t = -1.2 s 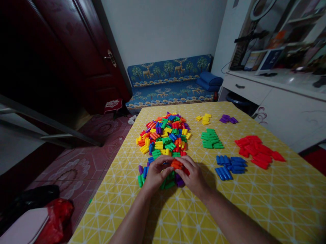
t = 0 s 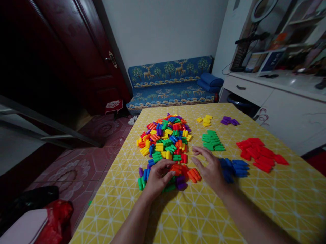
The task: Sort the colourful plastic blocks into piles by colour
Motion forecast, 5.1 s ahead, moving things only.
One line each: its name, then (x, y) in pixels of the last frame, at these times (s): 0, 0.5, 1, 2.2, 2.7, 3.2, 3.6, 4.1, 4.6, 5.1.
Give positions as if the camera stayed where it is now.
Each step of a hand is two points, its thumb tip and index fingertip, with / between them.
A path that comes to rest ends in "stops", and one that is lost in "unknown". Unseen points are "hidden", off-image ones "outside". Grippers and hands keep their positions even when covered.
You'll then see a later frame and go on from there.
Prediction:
orange plastic block: (177, 169) (179, 167) (178, 166) (180, 166) (180, 169) (181, 169) (180, 169) (182, 166) (237, 129) (236, 132)
red plastic block: hidden hidden hidden hidden (244, 142) (260, 154) stops
bunch of purple blocks: (230, 121) (230, 121) (223, 115) (226, 116) stops
left hand: (177, 171)/(177, 165) (178, 172)/(179, 166) (178, 173)/(180, 166) (179, 173)/(180, 166) (179, 173)/(181, 168) (179, 173)/(181, 167) (179, 172)/(180, 167) (176, 172)/(177, 167) (170, 167)/(174, 163) (166, 163)/(169, 161)
right hand: (194, 156)/(193, 148) (226, 125)/(231, 118) (222, 118)/(223, 114) (202, 128)/(205, 124) (234, 143)/(235, 136) (251, 156)/(250, 144) (248, 153)/(244, 154) (183, 169)/(179, 163) (239, 127)/(238, 126) (177, 169)/(175, 164)

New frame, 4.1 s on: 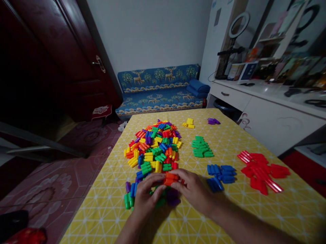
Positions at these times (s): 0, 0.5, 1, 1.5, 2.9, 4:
orange plastic block: (171, 179) (223, 135) stops
yellow plastic block: hidden hidden (155, 169) (155, 169) hidden (173, 177)
left hand: (165, 185)/(166, 179) (159, 179)/(163, 175) (155, 175)/(159, 173) (157, 175)/(161, 173) (156, 177)/(159, 168) (157, 182)/(166, 169)
right hand: (172, 181)/(168, 175) (224, 132)/(224, 131) (167, 181)/(164, 176) (166, 187)/(161, 187) (161, 190)/(156, 175) (173, 176)/(169, 166)

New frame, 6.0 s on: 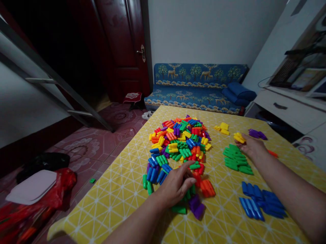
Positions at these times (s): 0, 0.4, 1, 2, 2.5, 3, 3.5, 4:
green plastic block: hidden hidden hidden (190, 175) (232, 174) (258, 178) (294, 183) (294, 183)
left hand: (196, 180)/(196, 163) (195, 180)/(196, 165) (171, 161)/(173, 154) (176, 169)/(179, 156) (181, 171)/(185, 165) (186, 175)/(186, 157) (192, 169)/(192, 151) (185, 161)/(187, 155)

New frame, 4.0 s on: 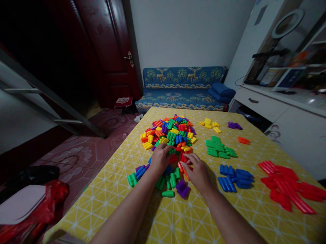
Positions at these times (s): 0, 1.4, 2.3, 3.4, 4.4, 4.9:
green plastic block: hidden hidden (188, 158) (187, 159) (187, 159) (218, 148)
green plastic block: hidden hidden hidden (164, 143) (165, 143) (183, 156)
left hand: (172, 153)/(174, 148) (174, 159)/(178, 154) (173, 152)/(173, 149) (161, 152)/(161, 144) (163, 144)/(163, 143) (181, 153)/(182, 155)
right hand: (184, 161)/(182, 155) (204, 151)/(208, 144) (187, 159)/(186, 155) (186, 161)/(186, 154) (188, 160)/(186, 154) (216, 150)/(218, 147)

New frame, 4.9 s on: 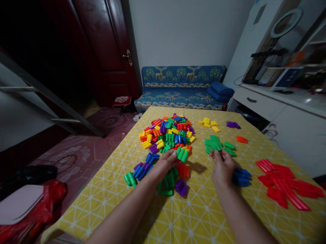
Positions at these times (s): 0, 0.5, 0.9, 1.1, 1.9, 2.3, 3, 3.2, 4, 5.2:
green plastic block: (216, 147) (227, 139) stops
green plastic block: (182, 155) (178, 150) (184, 159) (184, 160) (200, 152) (197, 156) (217, 143) stops
green plastic block: hidden hidden hidden hidden hidden hidden (173, 148) (180, 154) (185, 156) (184, 157)
left hand: (179, 152)/(181, 154) (175, 148)/(174, 153) (181, 155)/(182, 160) (182, 156)/(183, 159) (163, 154)/(167, 144) (166, 151)/(168, 145) (172, 152)/(173, 147) (178, 156)/(179, 153) (172, 155)/(174, 146) (177, 154)/(178, 154)
right hand: (214, 149)/(216, 146) (209, 150)/(213, 143) (184, 161)/(182, 150) (184, 161)/(183, 152) (198, 154)/(204, 146) (195, 158)/(194, 149) (212, 147)/(215, 139) (185, 156)/(185, 148) (185, 158)/(185, 153) (184, 161)/(183, 157)

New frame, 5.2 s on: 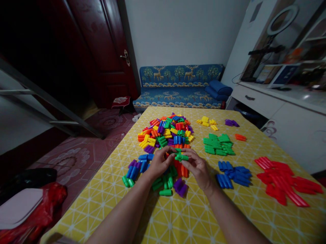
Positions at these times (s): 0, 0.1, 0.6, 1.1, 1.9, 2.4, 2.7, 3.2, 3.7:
green plastic block: (182, 157) (182, 157) (184, 153) (222, 140) stops
bunch of blue blocks: hidden hidden (142, 164) (142, 164) (139, 164) (144, 161) (150, 153) (164, 144) (165, 147)
left hand: (175, 154)/(176, 154) (176, 155)/(177, 156) (174, 159)/(180, 153) (170, 154)/(176, 154) (143, 165)/(142, 150) (148, 171)/(147, 154) (149, 156)/(152, 148) (171, 146)/(167, 137) (169, 148)/(166, 138)
right hand: (183, 161)/(181, 157) (182, 160)/(180, 156) (186, 156)/(185, 152) (219, 141)/(220, 135) (160, 178)/(172, 151) (169, 153)/(176, 143) (171, 153)/(176, 145) (172, 153)/(174, 141) (171, 155)/(168, 147)

